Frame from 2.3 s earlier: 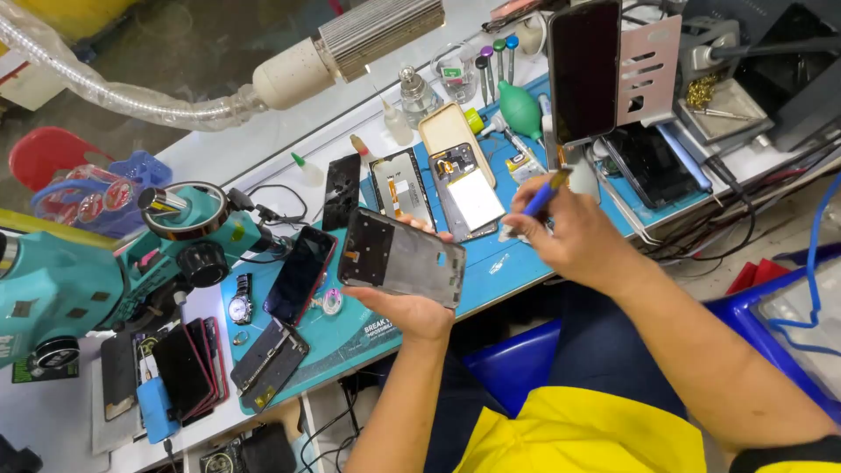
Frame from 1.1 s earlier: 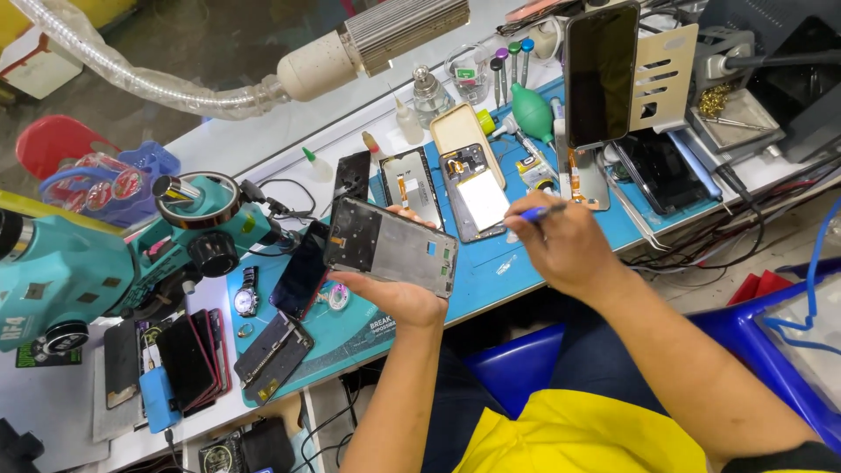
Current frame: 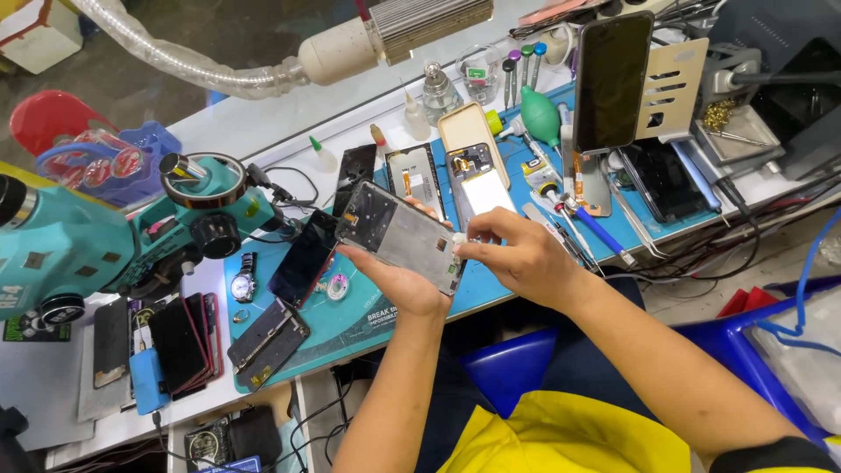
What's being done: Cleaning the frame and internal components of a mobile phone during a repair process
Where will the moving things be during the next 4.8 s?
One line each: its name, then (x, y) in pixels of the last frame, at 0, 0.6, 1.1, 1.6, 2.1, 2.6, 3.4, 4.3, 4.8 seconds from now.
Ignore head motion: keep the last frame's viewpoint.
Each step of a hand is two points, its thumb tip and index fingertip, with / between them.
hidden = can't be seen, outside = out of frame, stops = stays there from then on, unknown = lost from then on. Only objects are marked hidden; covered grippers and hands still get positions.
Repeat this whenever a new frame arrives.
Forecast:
gray phone frame: (401, 238) (402, 245) (419, 248) (437, 251) (415, 246) (417, 248) (402, 245) (384, 260) (402, 272)
crumpled white wipe: (460, 242) (456, 265) (453, 237) (465, 237) (477, 265) hidden hidden (511, 259) (511, 259)
green rubber air blower: (540, 116) (540, 116) (540, 116) (540, 116) (540, 116) (540, 116) (540, 116) (540, 116) (527, 94)
left hand: (338, 247)/(406, 197) (339, 264)/(406, 208) (377, 256)/(419, 213) (393, 258)/(446, 215) (364, 261)/(414, 212) (367, 258)/(416, 216) (343, 262)/(413, 213) (321, 267)/(393, 226) (338, 267)/(411, 240)
right hand: (474, 240)/(453, 251) (461, 262)/(454, 263) (459, 232)/(460, 238) (471, 233)/(473, 240) (479, 252)/(479, 256) (489, 234)/(467, 218) (485, 324)/(481, 232) (594, 195)/(598, 161) (527, 114)/(524, 70)

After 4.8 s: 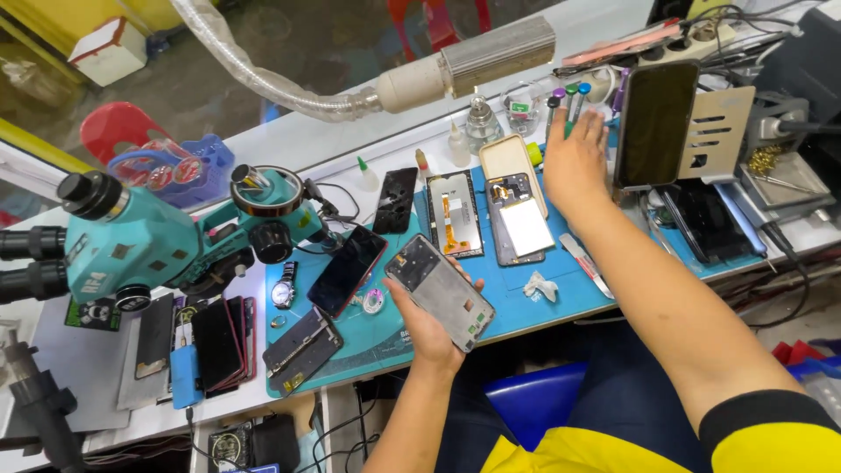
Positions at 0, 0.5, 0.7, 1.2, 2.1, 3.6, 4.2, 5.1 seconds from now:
gray phone frame: (440, 292) (471, 277) (510, 282) (518, 287) (473, 283) (514, 296) (492, 291) (489, 288)
green rubber air blower: (568, 131) (591, 153) (609, 195) (582, 212) (555, 184) (594, 167) stops
left hand: (380, 282)/(451, 262) (415, 253)/(491, 249) (456, 249)/(535, 258) (465, 247)/(545, 262) (426, 253)/(495, 254) (464, 240)/(550, 283) (426, 254)/(518, 258) (425, 267)/(509, 249)
right hand: (566, 150)/(566, 109) (577, 175)/(603, 130) (704, 165)/(596, 184) (690, 167)/(555, 205) (545, 207)/(556, 161) (502, 215)/(500, 202) (579, 170)/(598, 132) (520, 275)/(516, 281)

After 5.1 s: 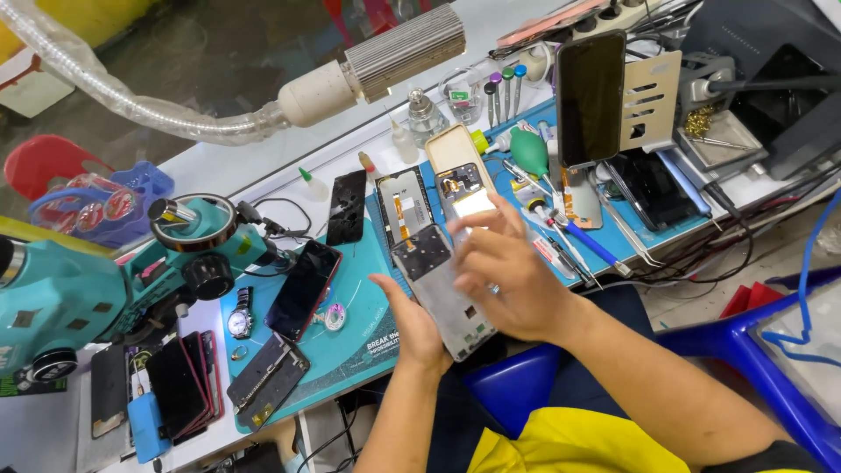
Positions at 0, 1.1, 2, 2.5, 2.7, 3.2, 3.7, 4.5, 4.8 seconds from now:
gray phone frame: (443, 290) (442, 293) (483, 295) (494, 299) stops
metal tweezers: (626, 230) (628, 211) (632, 183) (548, 238) (541, 246) (536, 258) (541, 263) (550, 281) (548, 288)
left hand: (373, 279)/(459, 246) (378, 245)/(471, 251) (430, 239)/(517, 263) (439, 236)/(530, 267) (440, 237)/(530, 264) (444, 237)/(529, 258) (445, 241)/(529, 257) stops
right hand: (458, 282)/(460, 286) (651, 235)/(639, 205) (580, 191)/(592, 176) (503, 233)/(511, 233) (498, 239)/(503, 238) (493, 244)/(495, 247) (490, 246)/(493, 250) (507, 253)/(496, 261) (509, 251)/(498, 260)

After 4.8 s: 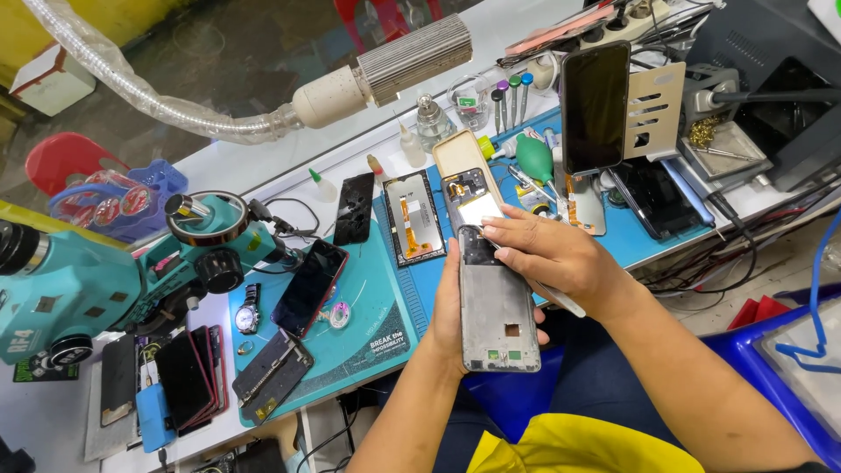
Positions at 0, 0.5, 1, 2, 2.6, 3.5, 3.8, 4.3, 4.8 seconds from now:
gray phone frame: (498, 300) (496, 299) (494, 298) (498, 301) (497, 304) (488, 309) (483, 311) (481, 312) (463, 286)
metal tweezers: (541, 284) (536, 273) (537, 273) (552, 225) (554, 223) (558, 210) (560, 201) (564, 201) (615, 244)
left hand: (452, 239)/(531, 261) (449, 239)/(531, 263) (448, 237)/(529, 261) (460, 241)/(533, 273) (459, 241)/(539, 275) (460, 244)/(540, 290) (463, 245)/(539, 297) (465, 247)/(538, 300) (397, 245)/(495, 233)
right hand: (507, 250)/(496, 258) (507, 256)/(496, 256) (509, 256)/(499, 257) (510, 226)/(518, 224) (515, 226)/(523, 224) (517, 220)/(519, 217) (512, 220)/(515, 217) (524, 219)/(526, 219) (560, 236)/(563, 228)

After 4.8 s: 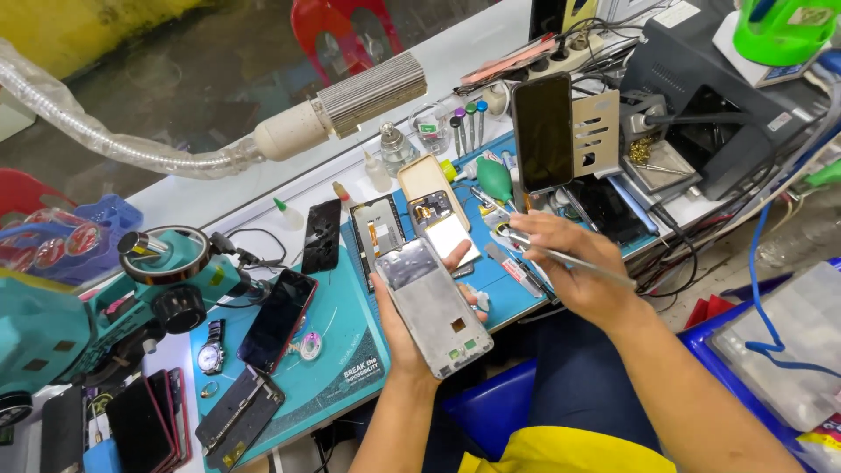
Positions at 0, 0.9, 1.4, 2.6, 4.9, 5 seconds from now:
gray phone frame: (432, 307) (439, 301) (421, 316) (442, 332) (403, 339) (400, 337)
metal tweezers: (569, 259) (561, 253) (544, 217) hidden hidden hidden
left hand: (365, 271)/(460, 254) (375, 266)/(460, 262) (353, 281)/(462, 254) (395, 277)/(495, 286) (338, 310)/(429, 297) (334, 314)/(419, 294)
right hand: (519, 254)/(522, 246) (539, 252)/(550, 248) (562, 234)/(573, 238) (487, 238)/(478, 232) (598, 354)/(615, 357) (574, 298)/(585, 310)

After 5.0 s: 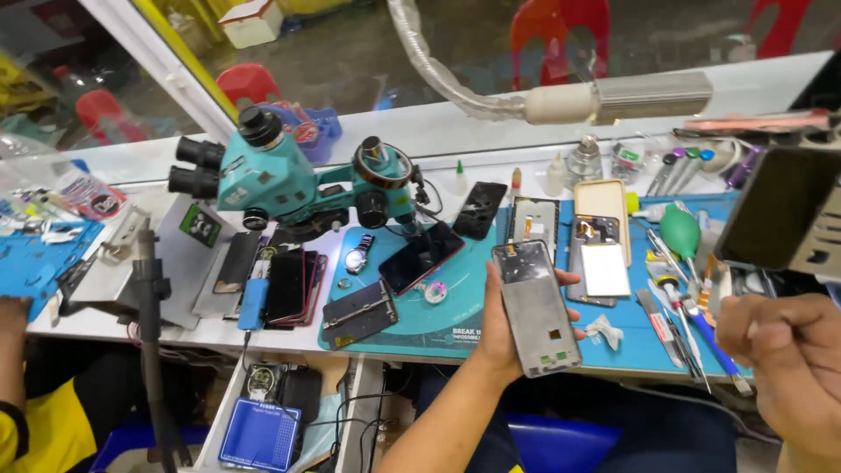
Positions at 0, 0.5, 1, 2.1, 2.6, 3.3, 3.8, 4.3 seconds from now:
gray phone frame: (536, 307) (564, 323) (571, 334) (467, 296) (436, 299) (456, 300) (534, 293) (529, 297)
phone screen with orange flex cable: (534, 223) (534, 223) (534, 223) (534, 223) (523, 227) (540, 219) (589, 262) (575, 267)
left hand: (488, 262)/(570, 279) (511, 266)/(614, 287) (524, 279)/(617, 302) (417, 270)/(485, 261) (382, 278)/(453, 260) (414, 272)/(472, 258) (528, 270)/(557, 259) (519, 268)/(550, 262)
right hand: (766, 341)/(764, 362) (641, 270)/(615, 252) (632, 270)/(616, 248) (550, 248)/(556, 235) (522, 244)/(544, 234) (544, 222)/(556, 224) (603, 258)/(610, 274) (585, 275)/(600, 281)

